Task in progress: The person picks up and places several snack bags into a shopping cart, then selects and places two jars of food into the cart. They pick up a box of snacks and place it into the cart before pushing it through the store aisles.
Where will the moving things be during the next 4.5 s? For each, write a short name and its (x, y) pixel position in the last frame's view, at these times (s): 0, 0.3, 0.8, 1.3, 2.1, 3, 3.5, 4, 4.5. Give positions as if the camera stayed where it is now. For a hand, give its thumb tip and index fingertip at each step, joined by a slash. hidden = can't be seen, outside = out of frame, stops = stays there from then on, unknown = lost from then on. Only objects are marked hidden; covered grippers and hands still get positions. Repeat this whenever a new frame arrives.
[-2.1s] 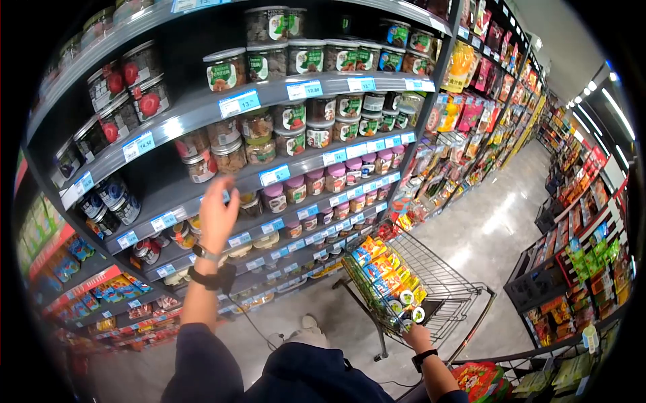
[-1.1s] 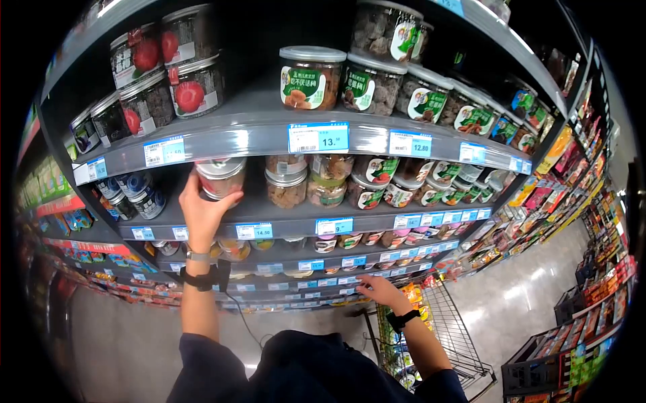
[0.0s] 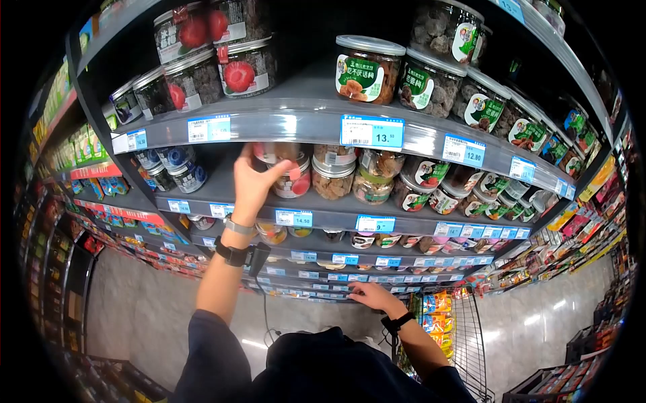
clear jar with red label: (276, 153) (245, 154) (285, 152) (239, 158) (425, 331) (434, 352) stops
clear jar with red label: (293, 180) (293, 180) (292, 183) (230, 178) (404, 321) (409, 352) (421, 356) stops
clear jar with green label: (424, 366) (424, 366) (424, 366) (424, 366) (424, 366) (432, 369) (437, 370) (415, 357) (251, 250)
left hand: (288, 160)/(272, 143) (261, 158)/(243, 140) (293, 165)/(272, 145) (243, 183)/(219, 151) (413, 330)/(433, 310) (422, 354)/(428, 344) (442, 364)/(453, 350) (425, 359)/(436, 343) (269, 282)/(244, 225)
right hand: (351, 294)/(350, 284) (354, 297)/(353, 287) (351, 304)/(350, 295) (361, 303)/(360, 293) (428, 342)/(448, 318) (433, 363)/(446, 350) (450, 366)/(458, 366) (434, 361)/(436, 349) (328, 328)/(329, 308)

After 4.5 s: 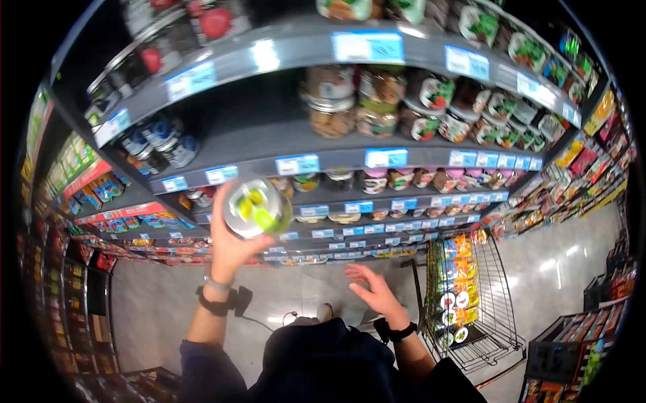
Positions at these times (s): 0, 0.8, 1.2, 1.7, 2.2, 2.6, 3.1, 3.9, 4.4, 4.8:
wire shopping cart: (466, 300) (466, 300) (475, 308) (475, 311) (483, 309) (494, 306) (494, 312) (453, 374) (453, 374) (420, 347)
clear jar with green label: (256, 208) (231, 126) (224, 132) stops
left hand: (281, 236)/(244, 178) (242, 135)/(208, 106) (226, 143)/(197, 116) (362, 199)/(374, 179) (461, 245)/(477, 236) (437, 259)/(447, 251) (428, 269)/(438, 263) (395, 370)/(413, 369) (379, 378)/(397, 376) (368, 348)/(370, 342)
right hand: (353, 283)/(351, 261) (361, 288)/(363, 270) (455, 332)/(463, 334) (448, 352)/(445, 357) (463, 354)/(460, 359) (471, 359)/(476, 357) (459, 361)/(465, 358) outside outside outside

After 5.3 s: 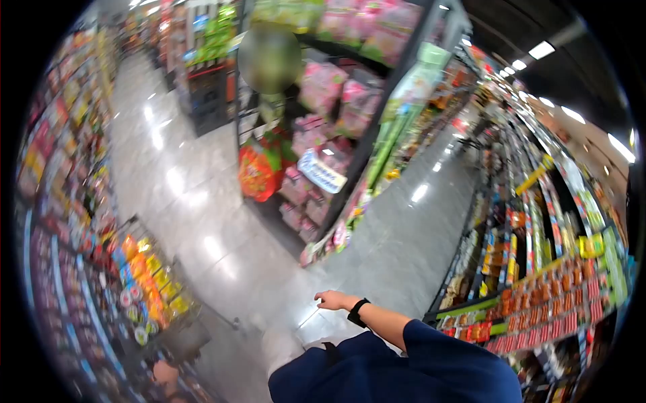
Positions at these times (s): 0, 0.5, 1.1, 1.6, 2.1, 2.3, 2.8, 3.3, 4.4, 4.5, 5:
wire shopping cart: (161, 297) (156, 313) (165, 322) (179, 333) (192, 342) stops
left hand: (172, 362)/(167, 365) (182, 386)/(179, 384) (193, 399)/(190, 398) outside (276, 400)/(281, 402) (213, 345)/(216, 351) (124, 217)/(123, 225) (134, 174)/(130, 183) unknown
right hand: (317, 304)/(314, 297) (276, 290)/(274, 283) (255, 270)/(255, 267) (231, 220)/(232, 222) (200, 190)/(200, 194) (189, 181)/(190, 185) (206, 140)/(208, 145) (214, 123)/(214, 128) unknown

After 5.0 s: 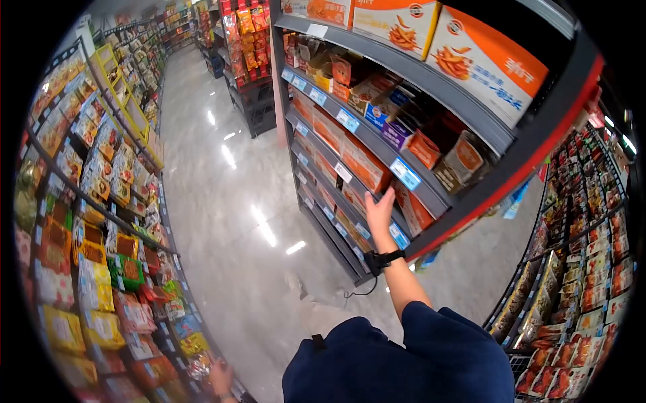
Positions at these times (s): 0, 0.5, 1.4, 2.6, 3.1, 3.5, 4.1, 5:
orange and white snack box: (364, 164) (361, 164) (319, 144) (274, 109) (274, 111) (258, 107) (257, 139) (261, 191)
left hand: (229, 365)/(221, 357) (182, 252)/(179, 244) (280, 146)/(302, 129) (264, 108)/(273, 106) (262, 110)/(274, 105) (244, 118)/(253, 112) (235, 140)/(242, 131) (237, 187)/(251, 164)
right hand: (367, 189)/(388, 181) (371, 180)/(392, 179) (335, 172)/(357, 163) (289, 118)/(310, 120) (276, 125)/(307, 122) (260, 115)/(290, 100) (241, 114)/(248, 103) (266, 210)/(269, 192)

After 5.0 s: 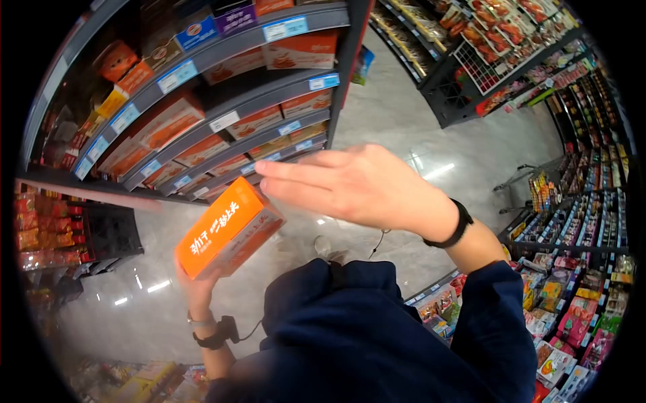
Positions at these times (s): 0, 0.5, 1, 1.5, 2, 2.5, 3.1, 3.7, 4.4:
orange and white snack box: (229, 231) (248, 228) (284, 222) (249, 82) (228, 86) stops
left hand: (221, 265)/(190, 239) (243, 267)/(206, 237) (270, 259)/(232, 223) (253, 258)/(221, 224) (219, 267)/(201, 249) (226, 259)/(225, 250) (220, 282)/(220, 275) (163, 342)/(161, 335) (157, 353)/(153, 349)
right hand: (313, 195)/(285, 181) (354, 185)/(323, 171) (341, 223)/(310, 163) (283, 92)/(290, 53) (259, 67)/(270, 69) (290, 104)/(275, 83) (294, 109)/(277, 84) (262, 185)/(253, 163) (252, 230)/(260, 233)

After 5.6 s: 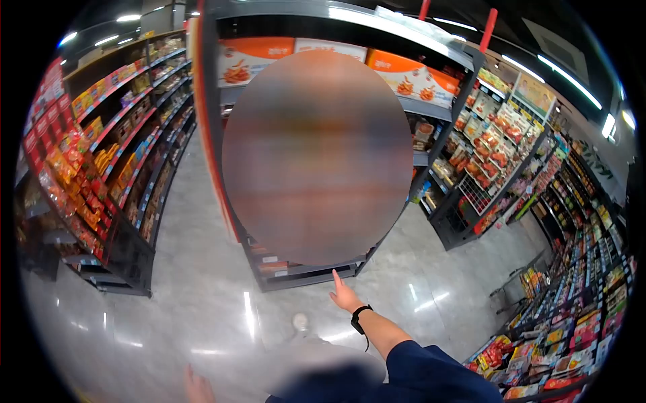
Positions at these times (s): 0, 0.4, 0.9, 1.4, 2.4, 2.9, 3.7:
left hand: (207, 381)/(199, 371) (256, 315)/(251, 290) (412, 253)/(417, 229) (445, 228)/(445, 223) (467, 165)/(468, 157) (430, 146)/(427, 140) (396, 109)/(395, 109)
right hand: (332, 293)/(335, 268) (410, 266)/(420, 252) (476, 248)/(478, 243) (484, 247)/(485, 247) (484, 204)/(488, 205) (457, 156)/(460, 160) (431, 135)/(434, 138)

